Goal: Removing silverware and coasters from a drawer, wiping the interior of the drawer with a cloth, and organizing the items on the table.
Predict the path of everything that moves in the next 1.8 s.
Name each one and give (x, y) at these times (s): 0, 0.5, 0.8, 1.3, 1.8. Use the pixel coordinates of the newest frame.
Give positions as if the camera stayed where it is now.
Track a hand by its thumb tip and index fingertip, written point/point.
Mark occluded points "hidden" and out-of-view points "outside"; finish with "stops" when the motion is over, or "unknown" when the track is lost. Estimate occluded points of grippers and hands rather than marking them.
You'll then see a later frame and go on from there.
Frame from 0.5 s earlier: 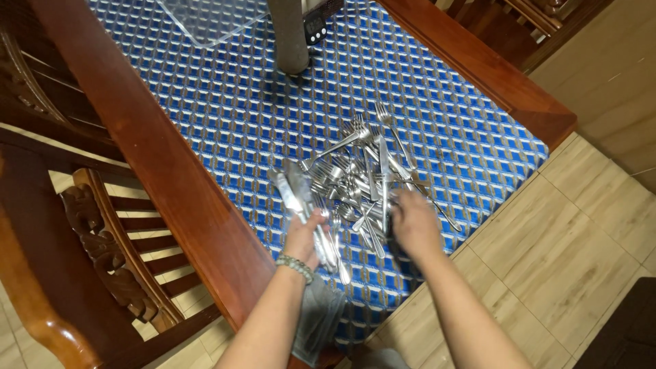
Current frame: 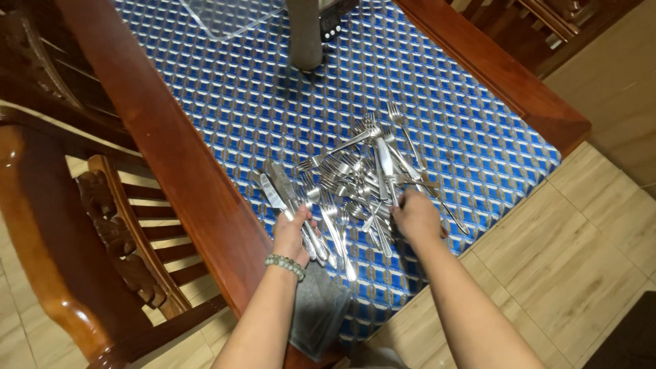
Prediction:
bunch of silver table knives: (294, 210) (296, 210) (310, 213) (318, 216) (340, 215)
silver table knife: (390, 181) (350, 198) (321, 210) hidden hidden
left hand: (303, 206)/(304, 209) (306, 206)/(304, 210) (326, 208)/(324, 208) (331, 214)/(331, 214) (356, 213)/(353, 214)
right hand: (391, 208)/(402, 206) (352, 211)/(354, 210) (328, 234)/(330, 230) (448, 206)/(454, 203) (456, 226)/(462, 223)

